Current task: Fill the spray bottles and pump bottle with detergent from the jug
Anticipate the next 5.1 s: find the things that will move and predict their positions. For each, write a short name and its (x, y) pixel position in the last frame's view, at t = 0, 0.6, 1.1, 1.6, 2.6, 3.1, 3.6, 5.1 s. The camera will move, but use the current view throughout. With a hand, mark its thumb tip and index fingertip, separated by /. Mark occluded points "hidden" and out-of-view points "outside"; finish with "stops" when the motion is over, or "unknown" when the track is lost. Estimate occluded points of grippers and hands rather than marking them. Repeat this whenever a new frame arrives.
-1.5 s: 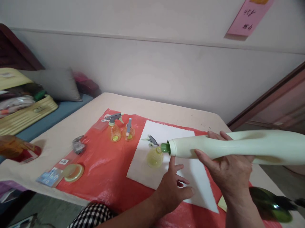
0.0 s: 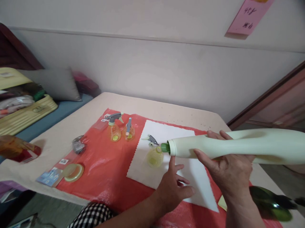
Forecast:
pale green detergent jug: (236, 146) (236, 146) (236, 145) (236, 145) (237, 145) (230, 145) (215, 139) (190, 139)
left hand: (195, 192)/(174, 154) (195, 193)/(174, 154) (195, 193)/(174, 154) (195, 193)/(174, 154) (195, 192)/(173, 154) (192, 196)/(175, 153) (193, 208)/(192, 168) (160, 168)/(151, 145)
right hand: (197, 147)/(209, 133) (196, 147)/(209, 133) (196, 147)/(208, 133) (196, 146)/(208, 133) (199, 147)/(210, 133) (214, 148)/(221, 133) (251, 143)/(242, 137) (183, 157)/(175, 156)

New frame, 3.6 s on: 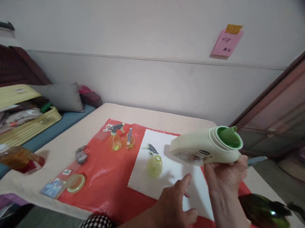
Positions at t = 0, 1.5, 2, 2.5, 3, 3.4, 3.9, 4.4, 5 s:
pale green detergent jug: (206, 147) (188, 147) stops
round yellow spray bottle: (155, 167) (157, 166) (156, 163) (140, 146) (142, 148) (154, 157) (161, 164) (163, 168) (164, 170)
grey and pale green trigger spray head: (152, 149) (152, 149) (152, 149) (152, 149) (153, 147) (229, 155) (240, 165) (185, 165) (175, 158)
left hand: (192, 216)/(189, 175) (160, 177)/(151, 154) (159, 171)/(154, 156) (145, 152)/(137, 138) (146, 154)/(139, 140) (153, 167)/(151, 150) (160, 177)/(157, 157) (162, 179)/(162, 159) (163, 178)/(163, 161)
right hand: (235, 150)/(228, 145) (180, 164)/(174, 164) (176, 164)/(172, 164) (155, 157)/(155, 160) (151, 146)/(154, 147) (208, 151)/(208, 151) (212, 158)/(213, 155) (176, 163)/(175, 154) (170, 160)/(172, 157)

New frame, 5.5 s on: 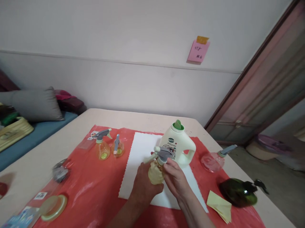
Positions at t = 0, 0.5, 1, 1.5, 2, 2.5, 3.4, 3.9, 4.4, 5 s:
round yellow spray bottle: (156, 173) (155, 173) (154, 173) (154, 174) (164, 192) (162, 186) (191, 169) (200, 141) (198, 145) (198, 145)
grey and pale green trigger spray head: (164, 154) (166, 152) (166, 152) (166, 152) (175, 161) (170, 165) (214, 145) (207, 128) (202, 133) (202, 133)
round yellow spray bottle: (118, 149) (118, 149) (118, 149) (118, 149) (118, 149) (118, 149) (118, 149) (118, 149) (120, 174) (117, 166)
grey and pale green trigger spray head: (116, 143) (116, 143) (116, 143) (116, 143) (116, 143) (116, 143) (116, 143) (116, 143) (116, 143) (130, 210)
right hand: (164, 164)/(157, 158) (163, 163)/(157, 156) (166, 160)/(157, 154) (162, 169)/(157, 157) (174, 172)/(165, 162) (170, 172)/(159, 162) (208, 155)/(199, 145) (204, 125)/(207, 125) unknown

